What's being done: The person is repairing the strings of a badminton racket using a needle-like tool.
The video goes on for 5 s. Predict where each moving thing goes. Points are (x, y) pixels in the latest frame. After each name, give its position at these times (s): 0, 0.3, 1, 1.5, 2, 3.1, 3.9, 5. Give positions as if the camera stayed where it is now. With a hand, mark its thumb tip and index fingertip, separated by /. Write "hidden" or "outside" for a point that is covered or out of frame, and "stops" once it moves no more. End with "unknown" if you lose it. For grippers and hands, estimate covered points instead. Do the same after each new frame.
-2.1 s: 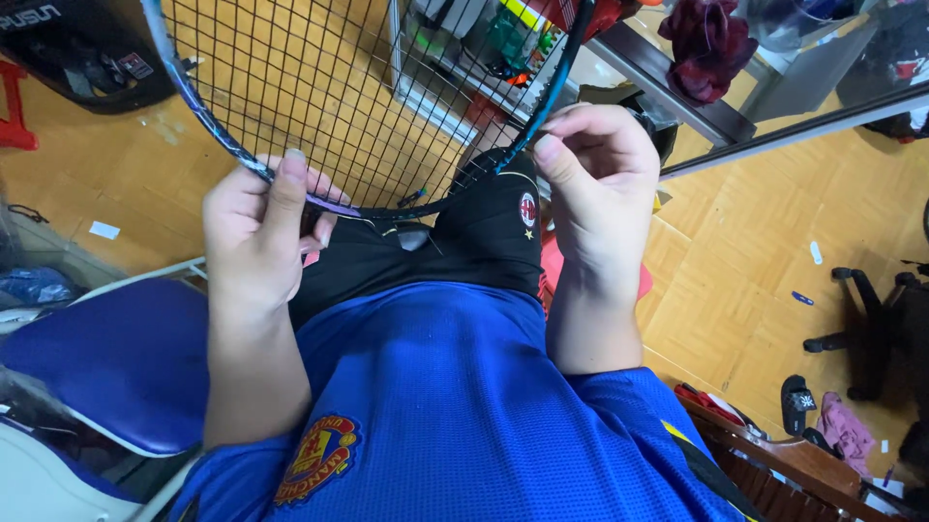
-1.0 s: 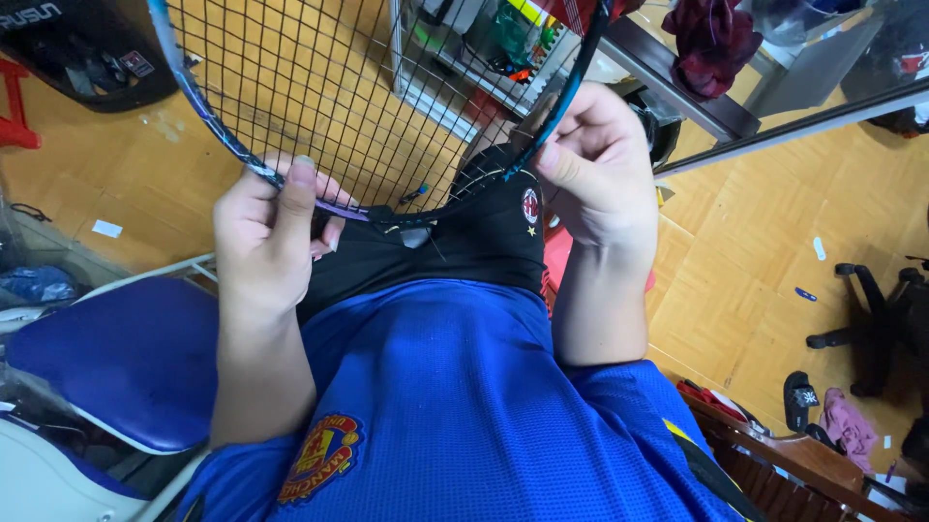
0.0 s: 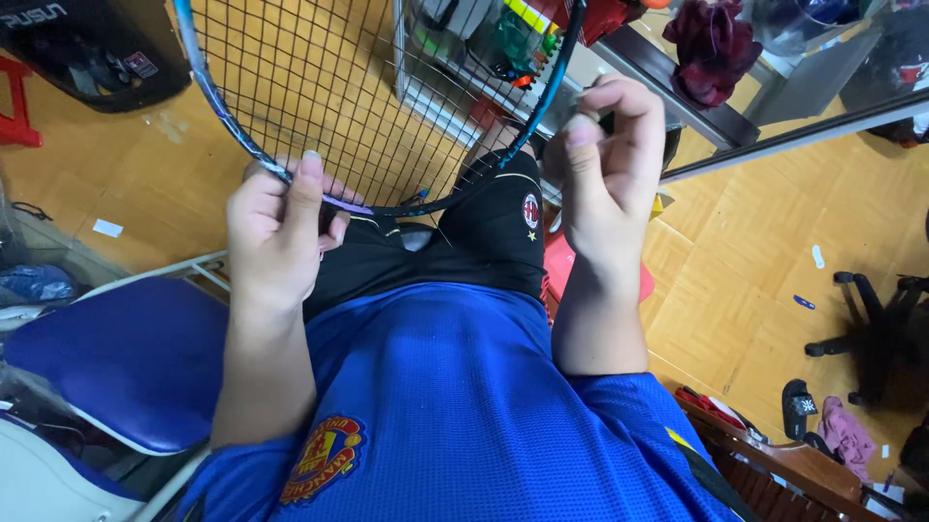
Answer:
badminton racket: (377, 80) (395, 82) (384, 84) (389, 88) (404, 94) (415, 95) (411, 96) (428, 98)
loose black racket string: (572, 113) (571, 106) (568, 145) (565, 141) (529, 145) (534, 135) (526, 138) (528, 120)
left hand: (309, 159)/(324, 184) (321, 163)/(336, 188) (314, 169)/(323, 187) (320, 170)/(328, 191) (323, 174)/(331, 192) (331, 180)/(344, 197) (322, 174)/(336, 199) (338, 185)/(350, 209)
right hand: (575, 123)/(595, 101) (562, 117)/(597, 94) (590, 138)/(582, 124) (572, 149)/(585, 131) (538, 158)/(568, 114) (543, 138)/(550, 118) (533, 151)/(572, 111) (545, 129)/(586, 96)

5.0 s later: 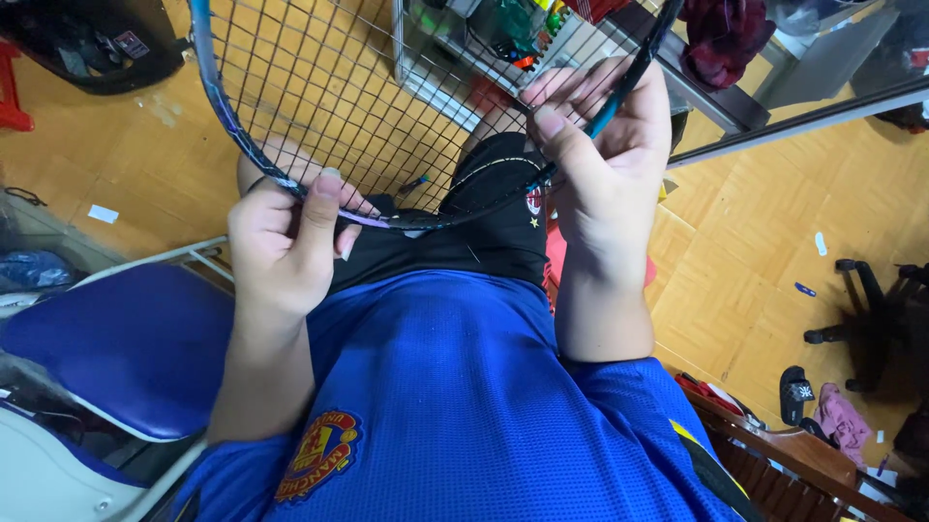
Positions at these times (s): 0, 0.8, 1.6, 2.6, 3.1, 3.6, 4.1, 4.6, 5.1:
badminton racket: (424, 87) (426, 90) (437, 92) (440, 94) (448, 94) (440, 91) (444, 91) (458, 98) (464, 94)
loose black racket string: (528, 110) (526, 118) (526, 108) (542, 98) (543, 101) (542, 87) (546, 87) (542, 111) (568, 82)
right hand: (546, 120)/(590, 85) (532, 131)/(579, 75) (539, 111)/(575, 99) (558, 101)/(595, 82) (557, 113)/(583, 92) (557, 93)/(602, 65) (560, 96)/(602, 68) (556, 116)/(599, 70) (581, 91)/(632, 50)

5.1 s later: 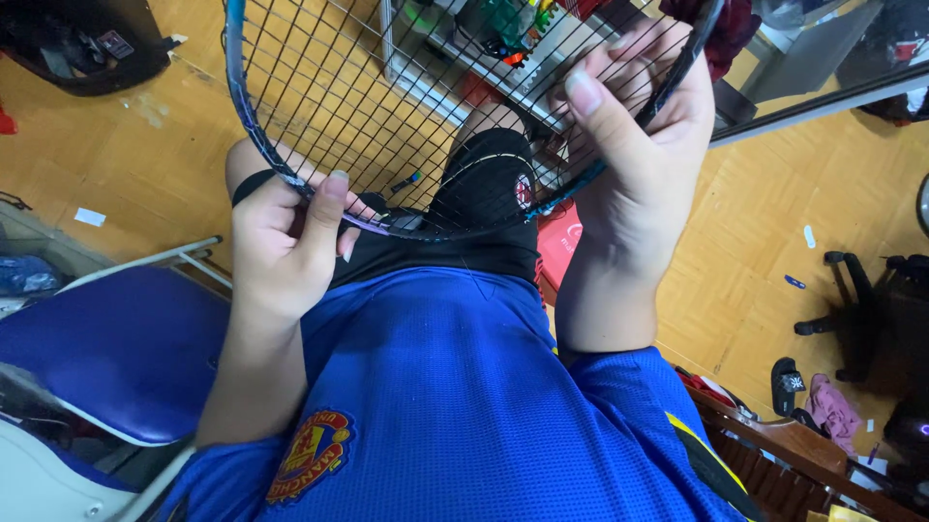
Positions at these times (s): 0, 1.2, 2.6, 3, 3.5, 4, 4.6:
badminton racket: (462, 90) (463, 91) (474, 97) (478, 99) (473, 96) (479, 98) (497, 105)
loose black racket string: (566, 78) (558, 77) (562, 86) (567, 91) (582, 71) (593, 61) (596, 73)
right hand: (579, 87)/(630, 46) (568, 81)/(614, 64) (572, 86)/(642, 42) (580, 93)/(645, 39) (603, 69)/(654, 42) (604, 59)/(664, 49) (606, 69)/(689, 19)

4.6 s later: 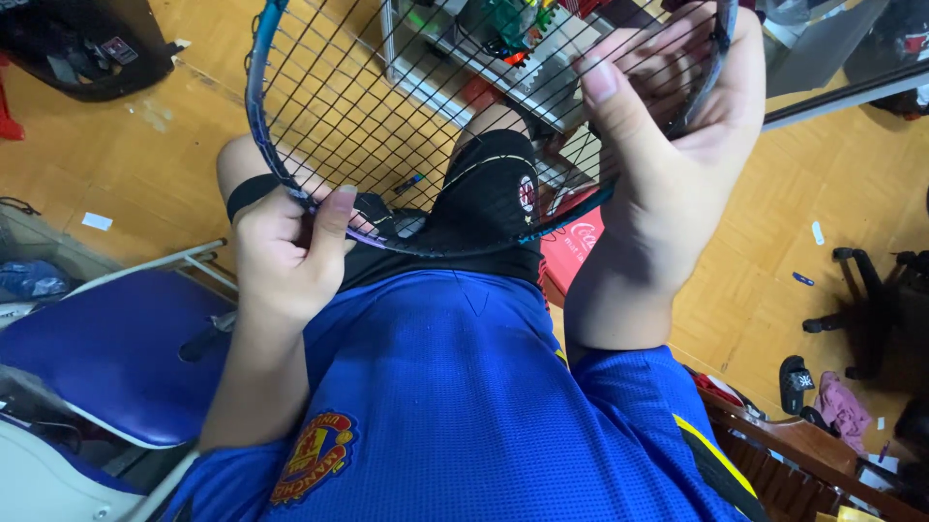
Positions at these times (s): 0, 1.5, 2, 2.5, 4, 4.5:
badminton racket: (486, 104) (479, 97) (488, 104) (492, 105) (521, 120) (524, 127)
loose black racket string: (582, 70) (592, 53) (584, 69) (589, 76) (625, 125) (618, 134)
left hand: (348, 190)/(348, 209) (347, 188)/(336, 205) (353, 192)/(342, 212) (359, 187)/(345, 207) (374, 193)/(355, 215) (379, 198)/(364, 218)
right hand: (592, 66)/(672, 14) (606, 41)/(678, 30) (599, 65)/(682, 9) (603, 72)/(680, 28) (645, 80)/(749, 28) (633, 92)/outside

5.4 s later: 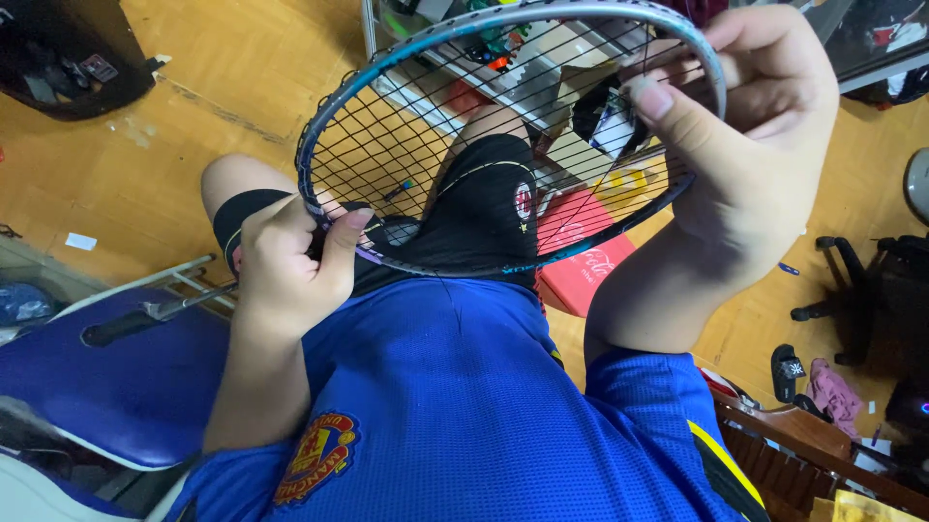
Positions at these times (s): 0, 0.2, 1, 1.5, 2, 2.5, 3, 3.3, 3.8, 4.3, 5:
badminton racket: (508, 139) (514, 136) (517, 150) (521, 159) (518, 145) (517, 145) (518, 148) (518, 150) (507, 149) (510, 149) (508, 157)
loose black racket string: (621, 138) (627, 131) (618, 160) (624, 167) (627, 147) (632, 140) (630, 143) (632, 144) (628, 145) (630, 140) (616, 155)
left hand: (365, 207)/(346, 222) (366, 210)/(346, 217) (375, 214)/(360, 228) (377, 216)/(362, 232) (377, 208)/(356, 227) (374, 209)/(350, 221) (374, 205)/(352, 221) (375, 205)/(350, 221) (367, 208)/(343, 223) (373, 210)/(346, 228) (373, 210)/(361, 223)
right hand: (652, 89)/(711, 46) (655, 83)/(715, 45) (628, 103)/(721, 28) (635, 111)/(712, 22) (651, 90)/outside (661, 72)/(723, 44) (660, 79)/(707, 47) (662, 77)/(700, 35) (640, 82)/(692, 57) (636, 72)/(713, 5) (623, 87)/outside

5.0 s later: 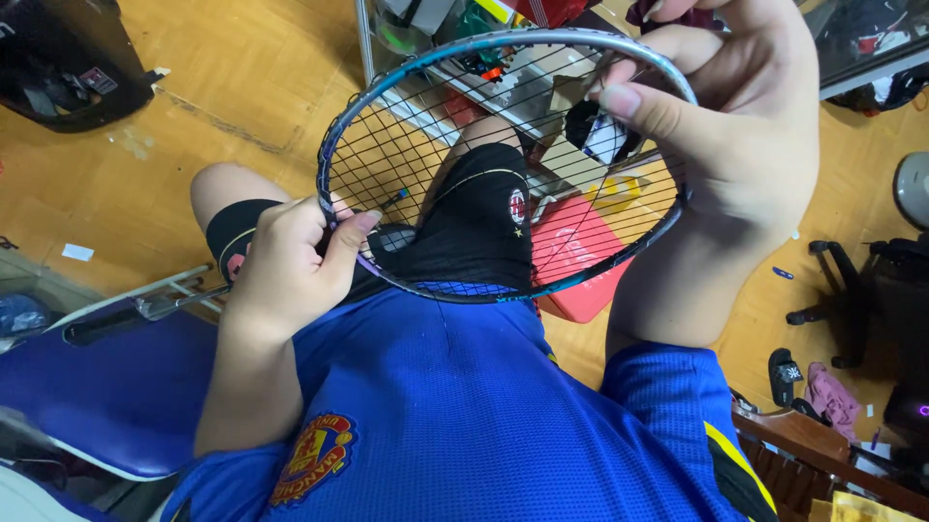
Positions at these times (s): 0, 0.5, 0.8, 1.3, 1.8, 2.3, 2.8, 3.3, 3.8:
badminton racket: (505, 165) (499, 156) (500, 156) (499, 165) (505, 177) (501, 179) (491, 179) (484, 177) (492, 183)
loose black racket string: (610, 162) (600, 148) (599, 147) (599, 153) (601, 174) (589, 171) (580, 176) (567, 166) (574, 172)
right hand: (616, 97)/(669, 12) (605, 69)/outside (604, 75)/(655, 33) (599, 78)/(645, 37) (593, 116)/(623, 28) (559, 107)/(571, 41) (550, 108)/(560, 63) (550, 85)/(561, 73) (543, 104)/(556, 81)

